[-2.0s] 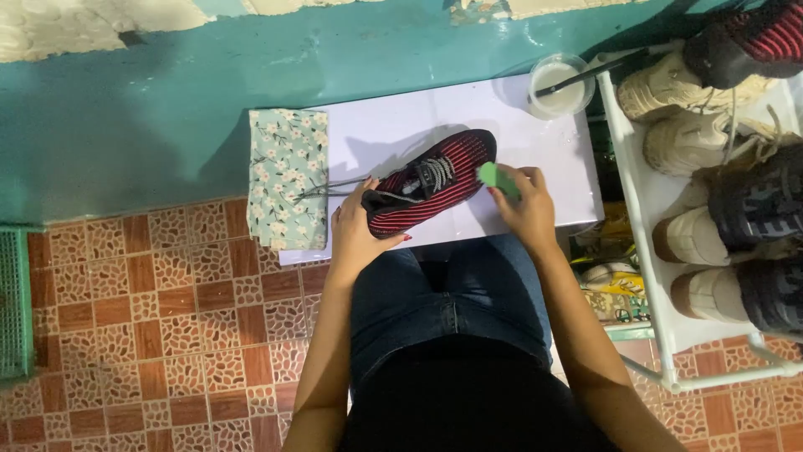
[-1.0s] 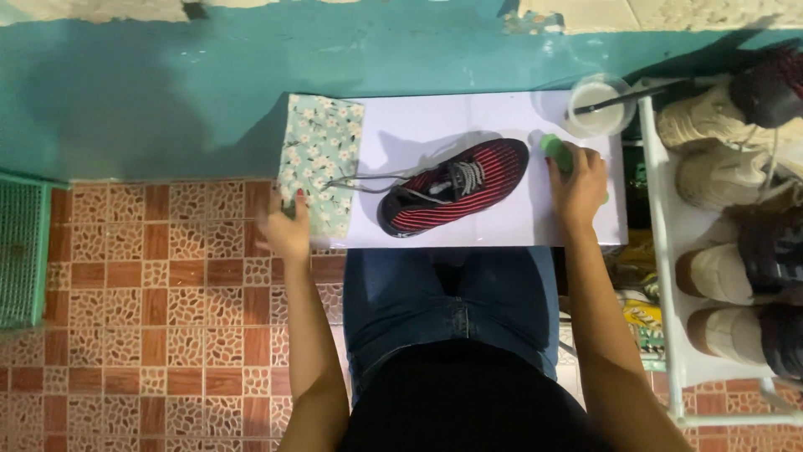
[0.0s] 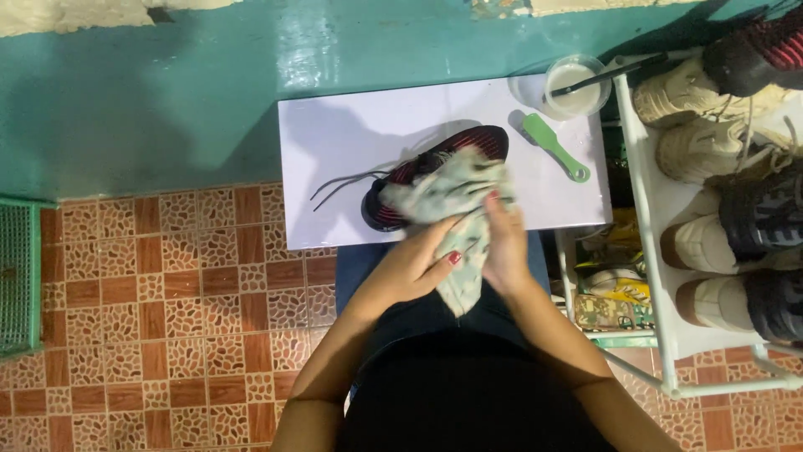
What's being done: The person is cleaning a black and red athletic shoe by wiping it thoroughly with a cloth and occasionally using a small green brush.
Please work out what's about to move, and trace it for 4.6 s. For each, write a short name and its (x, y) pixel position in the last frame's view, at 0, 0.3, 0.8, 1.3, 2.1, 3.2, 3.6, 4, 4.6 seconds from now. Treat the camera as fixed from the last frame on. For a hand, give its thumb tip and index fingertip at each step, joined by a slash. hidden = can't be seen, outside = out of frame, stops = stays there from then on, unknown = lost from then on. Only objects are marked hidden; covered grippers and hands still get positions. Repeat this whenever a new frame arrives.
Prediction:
black and red striped shoe: (429, 168) (434, 176) (430, 161) (430, 153) (419, 172) (404, 182) (407, 169) (382, 169) (346, 151)
floral cloth: (454, 213) (549, 177) (455, 189) (447, 184) (488, 137) (459, 158) (478, 133) (496, 143) (399, 150)
left hand: (460, 260)/(464, 218) (402, 223)/(349, 166) (378, 186)/(385, 184) (381, 189)/(392, 203) (362, 189)/(380, 210) (359, 176)/(372, 205) (349, 170)/(369, 187) (321, 181)/(346, 189) (301, 191)/(325, 185)
right hand: (486, 183)/(480, 177) (587, 174)/(586, 167) (476, 248)/(465, 210) (455, 213)/(434, 195) (502, 159)/(503, 148) (453, 140)/(461, 141) (479, 93)/(482, 102) (506, 110)/(509, 116) (409, 185)/(405, 151)

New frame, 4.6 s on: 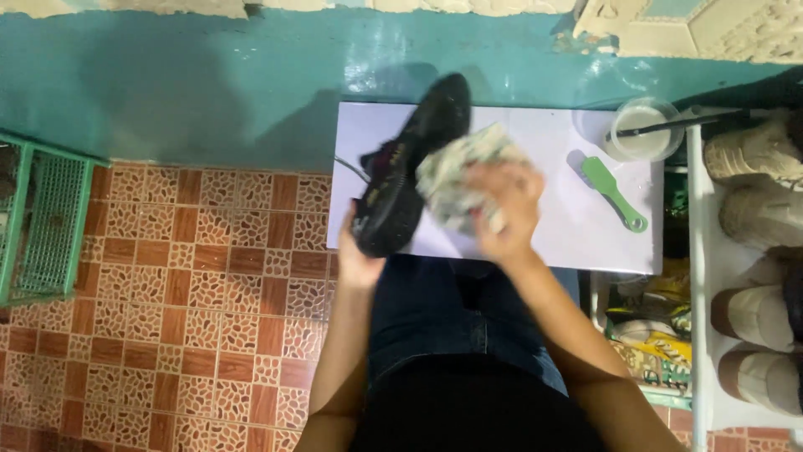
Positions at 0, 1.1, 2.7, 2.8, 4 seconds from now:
black and red striped shoe: (409, 166) (436, 206) (462, 188) (462, 188) (440, 199)
floral cloth: (467, 176) (460, 177) (433, 235) (432, 235) (509, 200)
left hand: (356, 196)/(378, 193) (398, 229)/(422, 231) (404, 238)/(419, 241) (404, 237)/(419, 241) (398, 231)/(412, 238)
right hand: (470, 211)/(470, 176) (448, 153)/(462, 162) (414, 233)/(432, 217) (411, 240)/(425, 226) (507, 165)/(519, 171)

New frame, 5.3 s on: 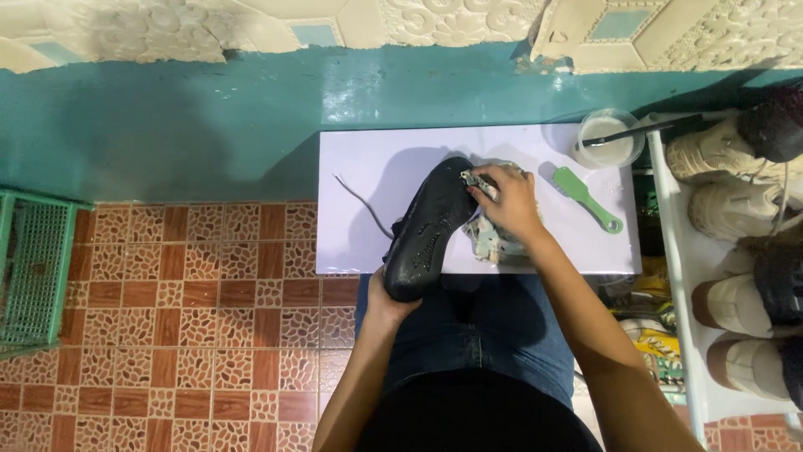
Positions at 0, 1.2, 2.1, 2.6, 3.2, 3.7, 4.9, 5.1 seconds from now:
black and red striped shoe: (428, 229) (431, 231) (430, 227) (425, 240) (429, 228) (433, 225) (423, 192) (439, 203)
floral cloth: (496, 216) (519, 208) (514, 212) (459, 197) (485, 198) (488, 202) (470, 216) (486, 230)
left hand: (394, 252)/(399, 264) (398, 252)/(408, 257) (396, 255)/(409, 255) (394, 253)/(407, 255) (388, 236)/(396, 241) (390, 233)/(399, 240) (460, 246)/(470, 237) (453, 260)/(439, 246)
right hand: (475, 186)/(473, 174) (478, 180)/(473, 177) (476, 190)/(471, 186) (427, 208)/(422, 188) (479, 156)/(481, 158) (492, 161)/(491, 169) (473, 205)/(484, 216) (469, 214)/(495, 220)

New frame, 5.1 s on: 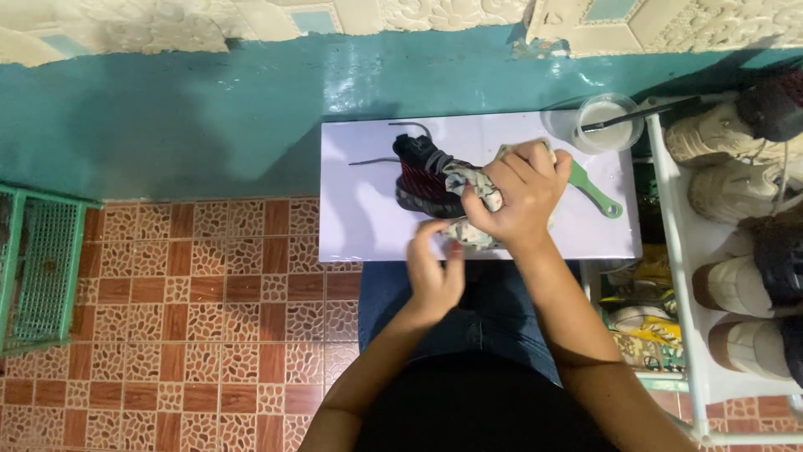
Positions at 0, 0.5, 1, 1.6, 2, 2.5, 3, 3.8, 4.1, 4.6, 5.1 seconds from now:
black and red striped shoe: (434, 180) (426, 183) (424, 217) (376, 213) (368, 218) (370, 212) (378, 206) (389, 204) (399, 209) (428, 207) (465, 200)
floral cloth: (479, 201) (469, 196) (444, 213) (397, 200) (408, 211) (417, 201) (432, 193) (445, 204) (424, 219) (414, 247) (441, 252)
left hand: (449, 236)/(435, 222) (456, 236)/(444, 214) (417, 215)/(421, 206) (373, 215)/(363, 222) (344, 231)/(344, 220) (344, 234)/(342, 225) (328, 235)/(332, 212) (351, 242)/(359, 223) (339, 247)/(348, 207) (375, 246)/(386, 228) (418, 231)/(436, 229)
right hand: (461, 185)/(487, 191) (410, 237)/(436, 214) (441, 185)/(439, 181) (403, 215)/(388, 171) (412, 194)/(399, 169) (431, 167)/(430, 154) (454, 149)/(446, 150) (455, 195)/(449, 173) (431, 239)/(420, 207) (407, 251)/(411, 234) (432, 250)/(441, 233)

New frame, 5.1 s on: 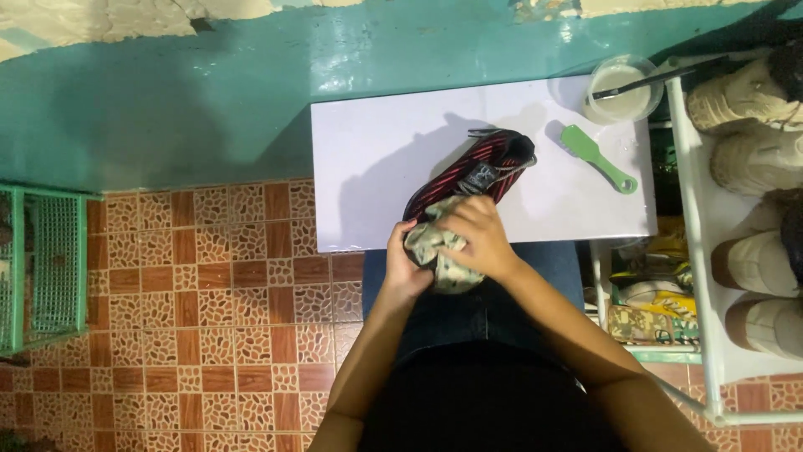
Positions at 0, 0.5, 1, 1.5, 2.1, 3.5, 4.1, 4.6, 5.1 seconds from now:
black and red striped shoe: (468, 186) (479, 183) (490, 182) (481, 194) (487, 191) (524, 192) (498, 214) (491, 218) (478, 201)
floral cloth: (443, 245) (479, 251) (481, 245) (499, 194) (519, 181) (482, 252) (527, 194) (523, 183) (534, 177)
left hand: (419, 221)/(438, 217) (425, 197)/(461, 199) (441, 195)/(477, 203) (449, 207)/(478, 219) (432, 198)/(483, 218) (484, 200)/(488, 215) (489, 256)/(484, 216) (471, 248)/(470, 219) (444, 219)/(456, 230)
right hand: (433, 244)/(442, 224) (457, 244)/(464, 230) (464, 240)/(478, 220) (503, 168)/(519, 158) (510, 168)/(529, 158) (483, 242)/(494, 227) (524, 170)/(540, 160) (523, 141)/(544, 137) (535, 129)/(556, 126)

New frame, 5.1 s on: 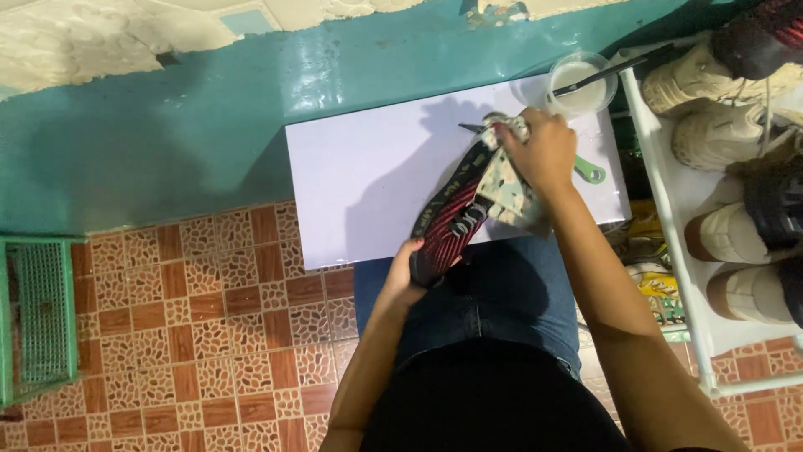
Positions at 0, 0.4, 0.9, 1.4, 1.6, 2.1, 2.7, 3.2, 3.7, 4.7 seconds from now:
black and red striped shoe: (458, 206) (444, 187) (445, 181) (436, 192) (441, 191) (443, 190) (437, 185) stops
floral cloth: (509, 178) (541, 158) (438, 243) (474, 217) (495, 215) (505, 237) (451, 213) (462, 208) (457, 222) (448, 231)
left hand: (426, 226)/(440, 236) (399, 225)/(394, 230) (422, 261)/(399, 217) (420, 219)/(413, 194) (450, 193)/(445, 166) (439, 184)/(429, 171) (414, 168)/(409, 179) (411, 167)/(406, 178) (411, 166)/(406, 177) (404, 166)/(402, 178)
right hand: (505, 132)/(524, 127) (548, 113)/(566, 112) (431, 249)/(427, 224) (480, 190)/(488, 181) (504, 189)/(515, 185) (500, 213)/(514, 206) (465, 202)/(470, 181) (467, 196)/(474, 176) (458, 206)/(466, 187) (443, 223)/(445, 204)

